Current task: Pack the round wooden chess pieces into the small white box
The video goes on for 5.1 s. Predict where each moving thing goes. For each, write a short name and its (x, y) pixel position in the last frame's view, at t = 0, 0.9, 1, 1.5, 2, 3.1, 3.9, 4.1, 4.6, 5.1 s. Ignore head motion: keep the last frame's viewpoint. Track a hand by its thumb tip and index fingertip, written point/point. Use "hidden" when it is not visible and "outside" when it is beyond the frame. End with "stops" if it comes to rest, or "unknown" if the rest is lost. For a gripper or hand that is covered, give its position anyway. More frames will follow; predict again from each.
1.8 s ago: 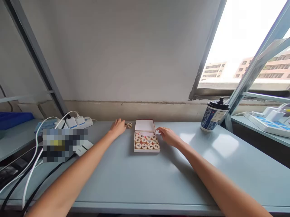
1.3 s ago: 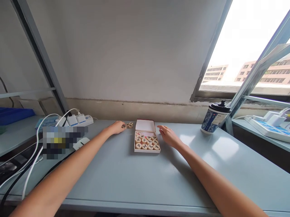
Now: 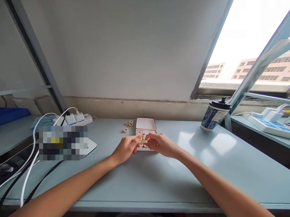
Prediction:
round wooden chess piece: (144, 142) (144, 140) (143, 140) (144, 140) (145, 140) (137, 132) (140, 137) stops
left hand: (140, 135)/(139, 147) (142, 135)/(143, 143) (141, 135)/(141, 147) (144, 140)/(143, 148) (145, 140)/(143, 148) (138, 132)/(136, 131) (141, 138)/(142, 134) (143, 139)/(144, 130) (144, 140)/(145, 129) (130, 134)/(129, 132)
right hand: (149, 144)/(146, 144) (147, 142)/(144, 142) (146, 142)/(143, 142) (145, 142)/(144, 142) (145, 143)/(143, 141) (155, 131)/(152, 132) (155, 135)/(155, 134) stops

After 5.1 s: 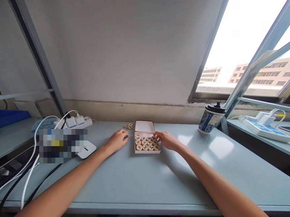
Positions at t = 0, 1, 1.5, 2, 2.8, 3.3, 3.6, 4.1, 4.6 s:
round wooden chess piece: (126, 136) (142, 146) (146, 150) (144, 146) (143, 142) (144, 143) (143, 143) (143, 142) (138, 135)
left hand: (129, 137)/(128, 135) (143, 149)/(144, 136) (146, 154)/(145, 148) (142, 139)/(142, 154) (145, 140)/(145, 152) (146, 145)/(143, 152) (145, 144)/(146, 151) (145, 144)/(147, 144) (137, 136)/(137, 135)
right hand: (154, 139)/(154, 137) (148, 139)/(149, 146) (147, 149)/(148, 151) (146, 150)/(145, 147) (146, 143)/(145, 144) (146, 149)/(144, 146) (147, 147)/(144, 146) (147, 147)/(143, 147) (154, 133)/(150, 131)

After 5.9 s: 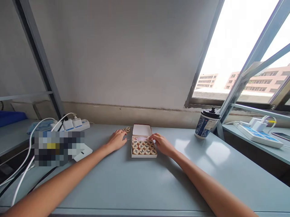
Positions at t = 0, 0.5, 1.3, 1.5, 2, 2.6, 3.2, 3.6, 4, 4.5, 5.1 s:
round wooden chess piece: (125, 129) (126, 129) (144, 150) (142, 151) (144, 151) (141, 151) (141, 153) (142, 151) (139, 138) (142, 137) (140, 139)
left hand: (129, 137)/(128, 134) (128, 133)/(127, 130) (146, 153)/(144, 149) (146, 154)/(143, 151) (145, 152)/(137, 157) (141, 147)/(142, 160) (144, 155)/(144, 156) (144, 154)/(142, 153) (140, 140)/(139, 137) (144, 135)/(142, 133) (129, 134)/(130, 130)
right hand: (151, 140)/(149, 138) (153, 140)/(149, 139) (145, 146)/(145, 153) (144, 149)/(145, 153) (145, 146)/(145, 148) (144, 152)/(142, 152) (147, 155)/(144, 154) (146, 153)/(144, 155) (152, 140)/(150, 139) (152, 140)/(152, 141) (161, 143)/(148, 135)

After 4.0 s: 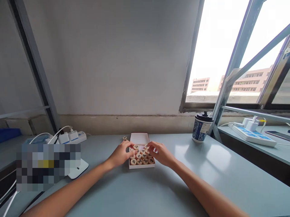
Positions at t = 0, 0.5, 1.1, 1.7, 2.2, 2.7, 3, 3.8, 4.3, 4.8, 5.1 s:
round wooden chess piece: (125, 137) (125, 137) hidden hidden (121, 142) (122, 139) (132, 157) (141, 163) (140, 162) (140, 157) (139, 155)
left hand: (137, 150)/(136, 147) (141, 144)/(140, 142) (127, 144)/(128, 140) (127, 144)/(127, 140) (126, 142)/(126, 140) (129, 140)/(128, 138) (138, 160)/(140, 151) (142, 159)/(136, 168) (141, 155)/(140, 167) (139, 151)/(140, 160) (140, 154)/(141, 160)
right hand: (150, 149)/(147, 149) (149, 149)/(149, 150) (160, 152)/(146, 144) (148, 150)/(147, 145) (149, 150)/(146, 144) (149, 150)/(146, 144) (156, 145)/(148, 140) (144, 165)/(146, 166) (142, 163)/(142, 163) (144, 160)/(143, 159) (143, 162)/(144, 161)

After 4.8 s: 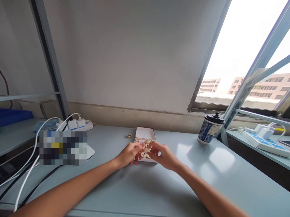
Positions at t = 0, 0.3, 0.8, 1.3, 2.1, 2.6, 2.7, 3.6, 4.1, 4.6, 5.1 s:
round wooden chess piece: (146, 149) (145, 147) (146, 147) (141, 141) (141, 141) (143, 142) (144, 142) (147, 142) stops
round wooden chess piece: (129, 135) (129, 135) (129, 135) hidden hidden hidden hidden hidden (128, 136) (144, 152) (147, 161)
left hand: (145, 144)/(145, 152) (146, 147)/(145, 153) (147, 147)/(146, 150) (141, 141)/(140, 139) (141, 140)/(140, 138) (140, 141)/(139, 140) (140, 141)/(139, 140) (131, 140)/(132, 136) (131, 137)/(130, 134) (147, 156)/(146, 153) (147, 154)/(142, 174)
right hand: (149, 153)/(148, 152) (148, 154)/(149, 153) (149, 150)/(148, 152) (151, 147)/(149, 146) (149, 145)/(144, 144) (148, 145)/(143, 143) (149, 144)/(143, 144) (152, 143)/(154, 145) (153, 142)/(151, 142) (147, 153)/(148, 159) (151, 163)/(149, 162)

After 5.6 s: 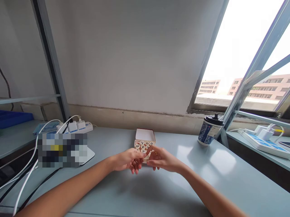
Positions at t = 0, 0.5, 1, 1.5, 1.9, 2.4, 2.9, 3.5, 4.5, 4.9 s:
round wooden chess piece: (147, 157) (148, 160) (148, 159) (146, 158) (148, 153) (146, 149) (152, 143) (152, 144) (152, 144) hidden
left hand: (147, 153)/(144, 164) (149, 159)/(145, 160) (148, 153)/(146, 165) (148, 155)/(145, 161) (148, 155)/(147, 154) (148, 152)/(146, 149) (138, 141)/(138, 139) (138, 143)/(138, 141) (131, 129)/(135, 128) (140, 140)/(138, 141)
right hand: (147, 162)/(148, 157) (146, 159)/(149, 160) (148, 161)/(151, 159) (146, 161)/(149, 160) (147, 155)/(150, 156) (148, 155)/(148, 155) (157, 141)/(154, 140) (154, 144)/(155, 143) (156, 140)/(155, 140) (157, 142)/(152, 144)

